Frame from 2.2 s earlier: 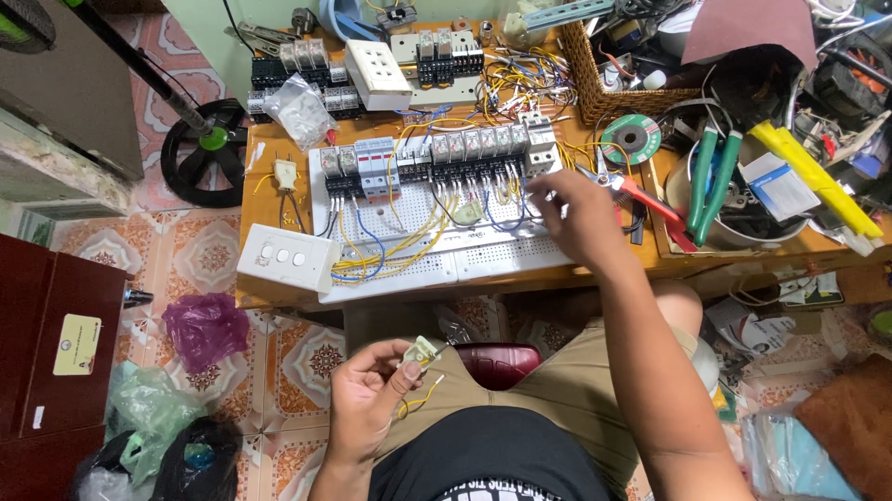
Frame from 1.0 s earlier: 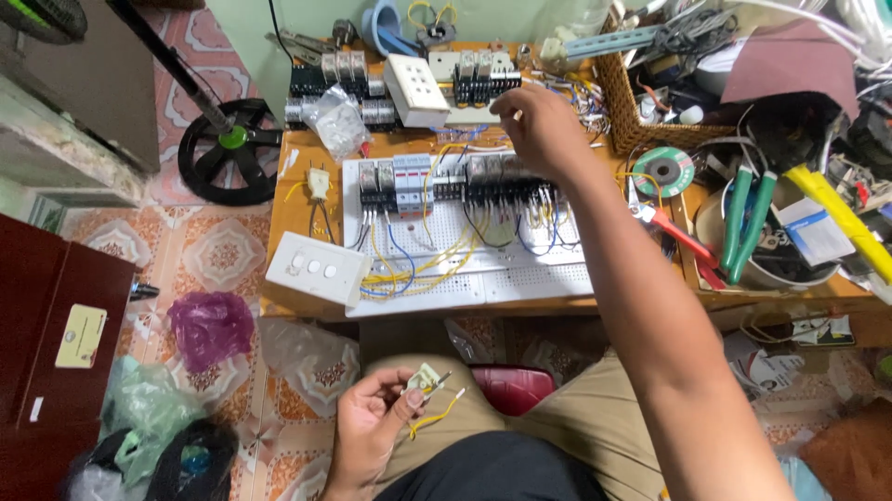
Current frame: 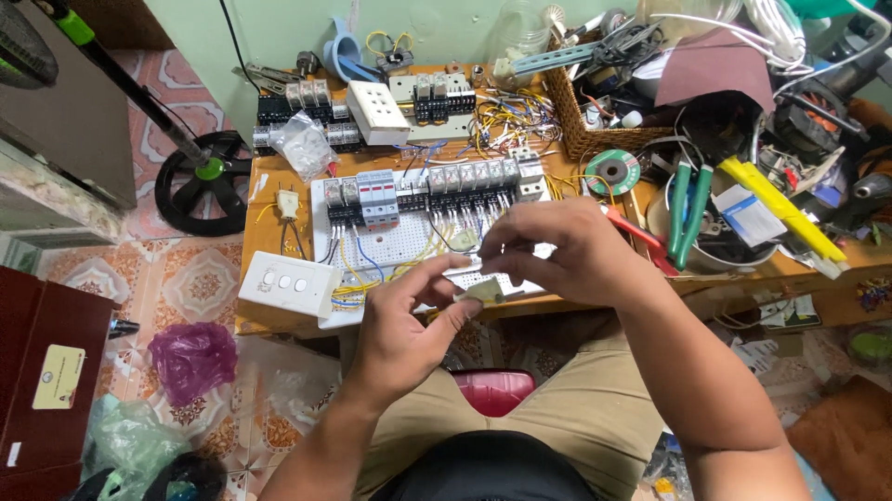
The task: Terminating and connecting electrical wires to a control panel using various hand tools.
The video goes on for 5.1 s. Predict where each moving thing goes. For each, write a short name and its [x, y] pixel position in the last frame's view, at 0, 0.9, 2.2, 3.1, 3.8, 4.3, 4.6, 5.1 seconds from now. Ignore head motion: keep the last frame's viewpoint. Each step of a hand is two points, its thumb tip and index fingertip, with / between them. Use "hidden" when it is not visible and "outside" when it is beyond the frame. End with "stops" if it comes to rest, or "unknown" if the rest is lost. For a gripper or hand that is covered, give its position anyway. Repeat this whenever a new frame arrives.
pale green two-pin plug with yellow lead: [482, 292] [504, 316] [490, 286] [488, 234] [485, 246] [487, 280] [453, 329] [431, 298]
short yellow wire: [453, 274] [464, 315] [461, 286] [455, 238] [443, 261] [448, 361] [443, 392] [425, 359]
left hand: [470, 306]/[458, 262] [496, 328]/[487, 301] [480, 289]/[481, 277] [476, 243]/[461, 228] [462, 266]/[456, 233] [477, 302]/[475, 281] [450, 344]/[450, 322] [427, 311]/[426, 297]
right hand: [485, 261]/[481, 257] [534, 306]/[531, 303] [500, 279]/[498, 274] [500, 221]/[493, 218] [498, 234]/[491, 229] [500, 270]/[490, 266] [454, 314]/[461, 325] [483, 247]/[468, 238]

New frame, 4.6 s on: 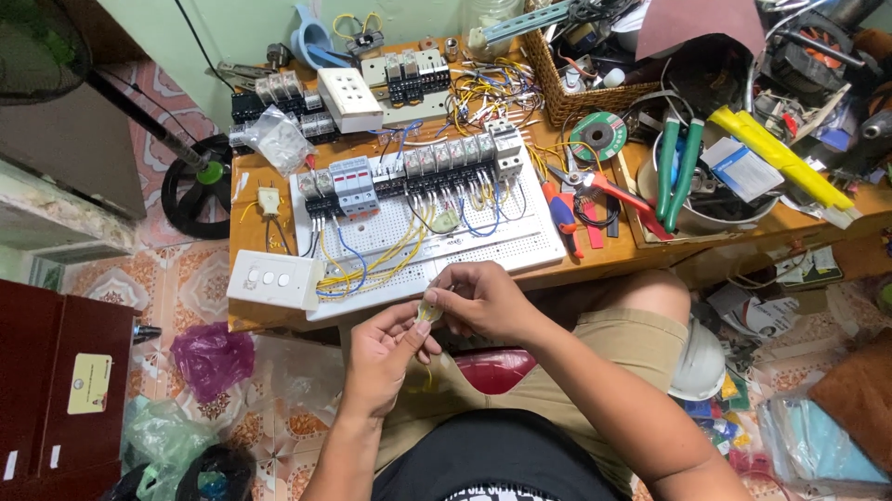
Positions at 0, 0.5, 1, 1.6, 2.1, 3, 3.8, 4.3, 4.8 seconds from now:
pale green two-pin plug with yellow lead: [429, 310] [410, 281] [413, 265] [418, 272] [424, 273] [433, 285] [423, 271] [415, 273] [404, 278]
pale green plug cover half: [443, 221] [440, 223] [448, 202] [417, 263] [426, 267] [439, 280] [426, 266] [417, 270] [403, 277]
short yellow wire: [428, 373] [410, 341] [411, 328] [423, 329] [416, 333] [413, 339] [412, 318] [407, 320] [403, 321]
left hand: [428, 325]/[429, 304] [406, 294]/[406, 280] [408, 278]/[409, 266] [424, 278]/[422, 261] [422, 281]/[422, 266] [428, 299]/[432, 276] [423, 282]/[418, 266] [414, 284]/[412, 270] [398, 284]/[396, 275]
right hand: [426, 295]/[434, 306] [460, 226]/[444, 217] [459, 198]/[447, 187] [431, 249]/[422, 243] [434, 274]/[424, 258] [445, 289]/[430, 275] [427, 272]/[427, 257] [419, 278]/[422, 265] [420, 275]/[412, 255]

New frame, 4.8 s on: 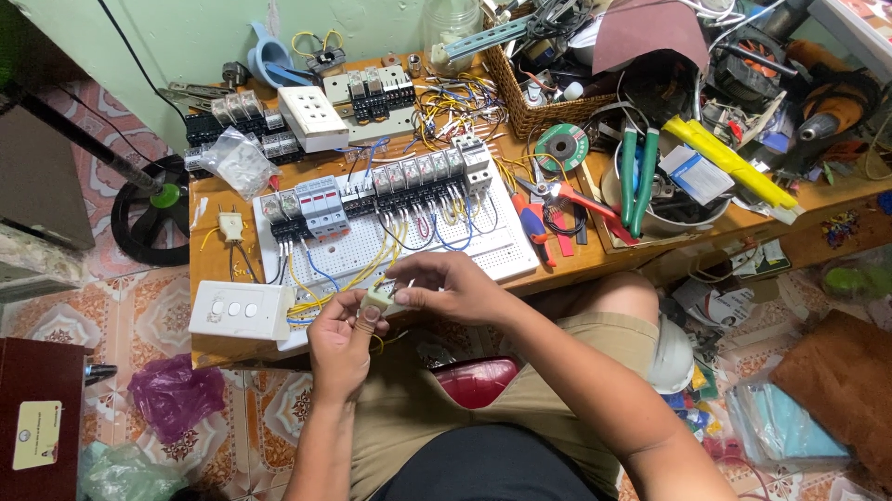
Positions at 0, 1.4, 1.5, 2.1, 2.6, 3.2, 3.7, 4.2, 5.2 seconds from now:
pale green two-pin plug with yellow lead: [379, 299] [373, 293] [376, 293] [378, 289] [383, 292] [398, 304] [404, 308] [402, 299] [380, 291]
pale green plug cover half: [379, 299] [373, 291] [376, 291] [378, 289] [383, 292] [398, 304] [404, 308] hidden hidden
short yellow wire: [381, 342] [386, 353] [389, 353] [397, 358] [396, 366] [395, 374] hidden hidden [432, 403]
left hand: [374, 305]/[371, 296] [372, 308]/[364, 287] [375, 307]/[366, 286] [385, 304]/[375, 287] [384, 304]/[377, 288] [398, 324]/[393, 307] [397, 324]/[385, 292] [401, 316]/[402, 297] [371, 304]/[376, 287]
right hand: [396, 295]/[386, 275] [424, 256]/[426, 253] [422, 256]/[427, 252] [390, 289]/[389, 281] [406, 303]/[396, 297] [418, 311]/[404, 308] [418, 303]/[407, 275] [406, 297]/[404, 283] [431, 252]/[427, 248]

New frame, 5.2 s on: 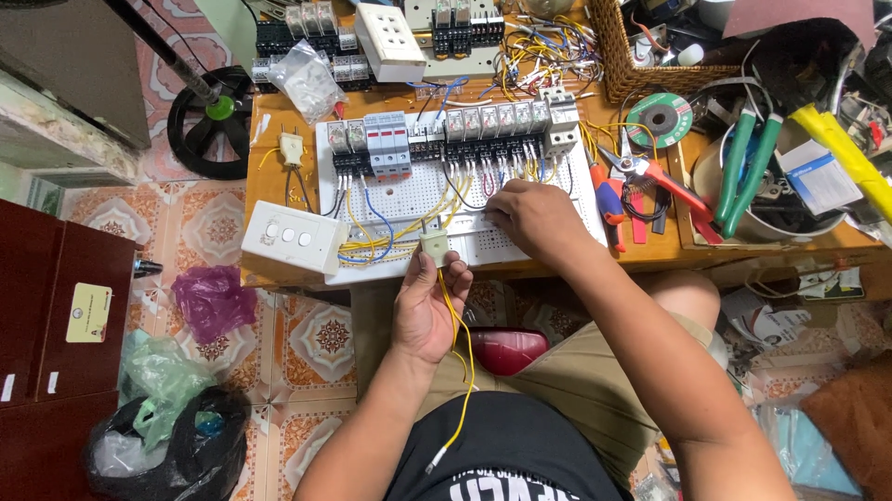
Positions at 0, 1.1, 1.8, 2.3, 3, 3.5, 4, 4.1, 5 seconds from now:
short yellow wire: [470, 369] [470, 368] [470, 373] [476, 373] [481, 375] [488, 369] [490, 371] [489, 370] [480, 378]
blue and orange screwdriver: [606, 196] [606, 196] [606, 196] [606, 196] [619, 190] [629, 185] [531, 277] [528, 276] [521, 283]
left hand: [424, 257]/[431, 240] [423, 255]/[427, 238] [441, 260]/[434, 243] [449, 265]/[441, 247] [436, 269]/[439, 252] [439, 263]/[437, 247] [440, 264]/[438, 245] [439, 265]/[435, 244] [449, 269]/[440, 248]
right hand: [496, 215]/[492, 210] [496, 213]/[495, 207] [458, 253]/[454, 241] [464, 253]/[465, 248] [581, 195]/[595, 188] [631, 192]/[639, 175] [547, 289]/[540, 269] [547, 287]/[540, 268] [523, 299]/[525, 274]

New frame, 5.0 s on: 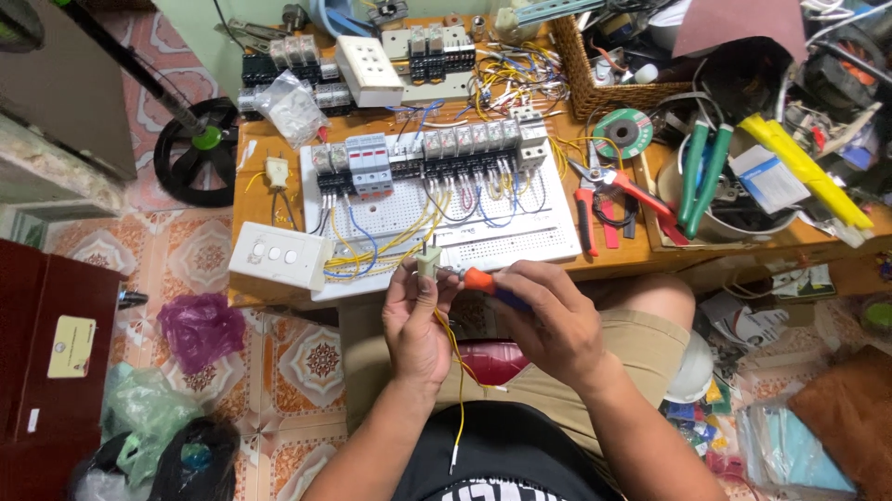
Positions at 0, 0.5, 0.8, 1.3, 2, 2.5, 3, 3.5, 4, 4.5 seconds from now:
pale green two-pin plug with yellow lead: [428, 262] [434, 269] [434, 269] [438, 271] [440, 275] [440, 272] [441, 272] [435, 270] [438, 270] [374, 250]
short yellow wire: [461, 383] [466, 379] [468, 378] [470, 380] [471, 379] [469, 379] [461, 381] [445, 395] [449, 401] [414, 354]
blue and orange screwdriver: [491, 285] [517, 292] [519, 290] [523, 294] [523, 294] [524, 296] [523, 300] [491, 303] [496, 323] [595, 208]
left hand: [427, 279]/[418, 259] [434, 288]/[423, 270] [436, 290]/[424, 270] [440, 290]/[428, 271] [442, 293]/[431, 273] [440, 293]/[430, 273] [440, 292]/[431, 275] [428, 283]/[429, 263] [429, 283]/[429, 260] [377, 262]/[387, 251]
right hand: [494, 300]/[494, 277] [509, 306]/[523, 271] [515, 300]/[532, 272] [514, 305]/[530, 274] [511, 304]/[530, 269] [513, 302]/[531, 270] [508, 308]/[515, 284] [488, 325]/[484, 295] [479, 328]/[473, 297] [585, 211]/[597, 193]

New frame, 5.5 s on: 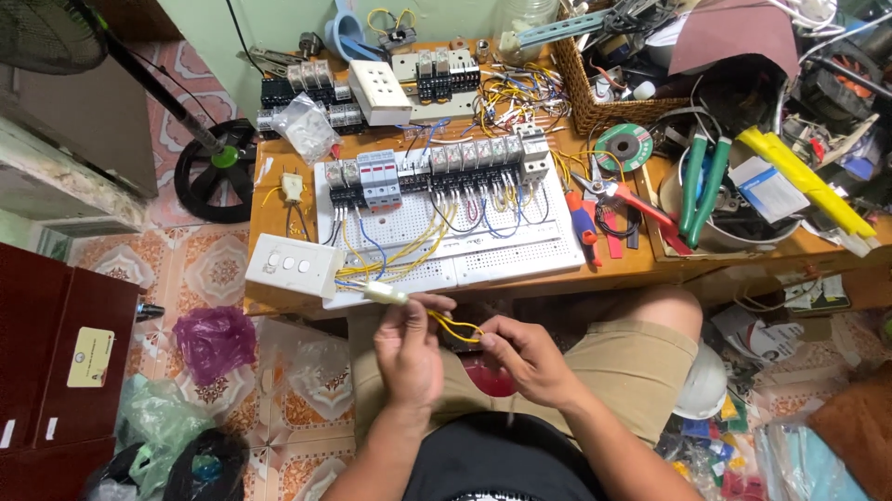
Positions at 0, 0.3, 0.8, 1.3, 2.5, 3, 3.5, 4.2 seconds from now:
pale green two-pin plug with yellow lead: [385, 294] [341, 311] [322, 323] hidden hidden hidden hidden [410, 330]
short yellow wire: [457, 331] [458, 337] [469, 348] [490, 383] [475, 319] [456, 322] [464, 325] [433, 240]
left hand: [411, 301]/[435, 302] [377, 319]/[399, 321] [360, 332]/[383, 332] [473, 393]/[471, 346] [477, 331]/[484, 328] [476, 310]/[476, 305] [486, 310]/[494, 315] [406, 203]/[412, 201]
right hand: [483, 335]/[475, 353] [516, 348]/[515, 361] [553, 356]/[551, 360] [497, 372]/[504, 365] [489, 307]/[488, 295] [487, 294]/[483, 279] [499, 295]/[499, 284] [569, 234]/[581, 209]

